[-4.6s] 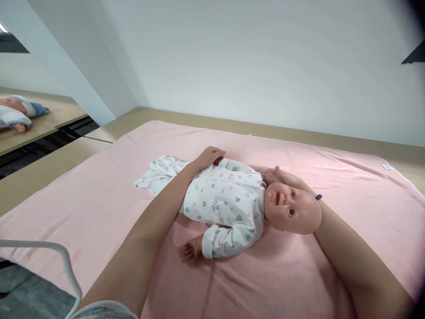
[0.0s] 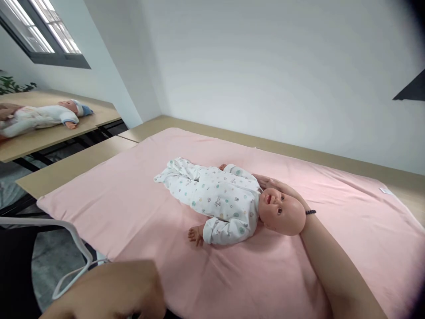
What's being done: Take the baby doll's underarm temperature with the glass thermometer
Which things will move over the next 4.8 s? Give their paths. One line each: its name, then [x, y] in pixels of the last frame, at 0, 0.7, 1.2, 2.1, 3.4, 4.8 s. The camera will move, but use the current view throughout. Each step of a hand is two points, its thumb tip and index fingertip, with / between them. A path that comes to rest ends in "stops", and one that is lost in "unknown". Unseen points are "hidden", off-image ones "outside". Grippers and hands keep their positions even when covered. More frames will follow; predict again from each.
left hand: outside [230, 160]/[233, 167] [226, 160]/[229, 167] [223, 170]/[231, 163] [230, 169]/[232, 164] [233, 168]/[227, 172]
right hand: [266, 181]/[253, 173] [271, 171]/[255, 169] [270, 170]/[251, 170] [267, 180]/[252, 171] [264, 175]/[245, 172] [265, 169]/[247, 166]

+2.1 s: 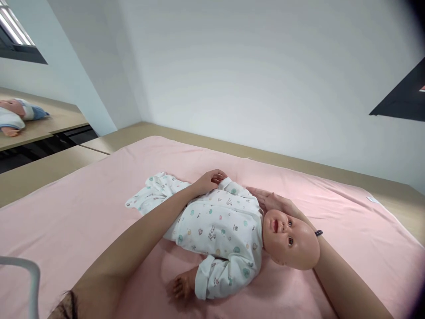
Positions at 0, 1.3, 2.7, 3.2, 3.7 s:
left hand: [216, 189]/[226, 179] [226, 188]/[227, 181] [229, 186]/[221, 190] [225, 174]/[220, 187] [228, 188]/[225, 189]
right hand: [272, 203]/[252, 190] [269, 197]/[244, 192] [270, 191]/[246, 186] unknown

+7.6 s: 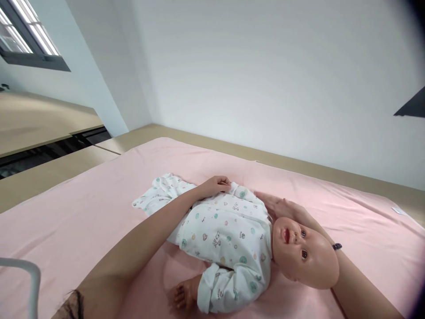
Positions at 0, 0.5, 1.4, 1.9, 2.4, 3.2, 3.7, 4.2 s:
white patterned baby onesie: [214, 229] [214, 229] [214, 229] [214, 229] [214, 229] [217, 231] [209, 247] [210, 239]
left hand: [232, 190]/[229, 189] [231, 180]/[226, 186] [233, 187]/[229, 186] [233, 174]/[225, 188] [223, 189]/[220, 189] [189, 240]/[195, 237] [179, 264]/[187, 245] unknown

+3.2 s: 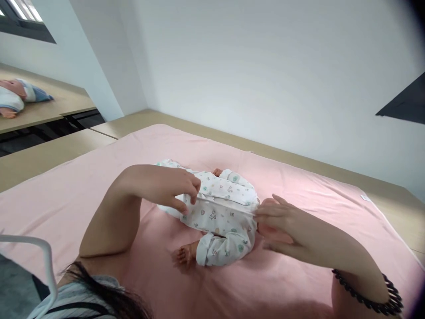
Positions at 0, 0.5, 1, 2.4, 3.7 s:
white patterned baby onesie: [212, 206] [205, 218] [205, 214] [189, 219] [189, 219]
left hand: [189, 212]/[194, 211] [181, 230]/[187, 217] unknown
right hand: [263, 247]/[260, 243] [256, 236]/[245, 218] [250, 209]/[249, 194] [256, 190]/[254, 194] [265, 191]/[276, 177]

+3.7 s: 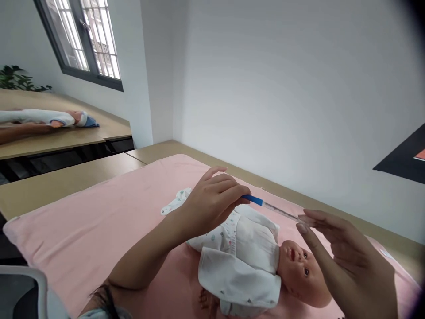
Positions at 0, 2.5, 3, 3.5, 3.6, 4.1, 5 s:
glass thermometer with blue end: [274, 208] [281, 218] [280, 216] [280, 214] [391, 228] [302, 213] [295, 230]
white patterned baby onesie: [229, 246] [229, 246] [229, 246] [229, 246] [229, 246] [229, 246] [238, 240]
left hand: [248, 199]/[249, 197] [241, 204]/[225, 215] [242, 203]/[225, 214] [240, 198]/[226, 209] [238, 193]/[225, 206] [234, 191]/[232, 186] [237, 202]/[231, 204]
right hand: [302, 232]/[308, 220] [303, 225]/[308, 226] [325, 219]/[320, 223] [311, 219]/[310, 218] [352, 221]/[343, 220] [323, 218]/[324, 220] [293, 226]/[280, 225]

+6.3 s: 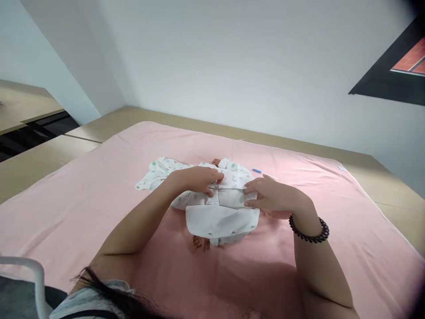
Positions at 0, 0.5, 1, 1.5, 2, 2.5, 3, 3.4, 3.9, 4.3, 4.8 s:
left hand: [212, 195]/[216, 189] [206, 238]/[212, 226] [205, 216]/[203, 218] [235, 180]/[234, 176] [243, 189]/[246, 187] [248, 189]/[246, 187] [249, 190]/[248, 186] [247, 188]/[247, 186] [239, 188]/[243, 183] [230, 187]/[230, 190] [230, 188]/[230, 190]
right hand: [245, 204]/[251, 206] [248, 240]/[250, 229] [260, 210]/[254, 218] [257, 184]/[257, 189] [254, 185]/[255, 193] [256, 185]/[251, 189] [256, 186]/[254, 190] [257, 186]/[249, 183] [257, 181]/[252, 175] [240, 184]/[241, 192] [241, 185]/[244, 192]

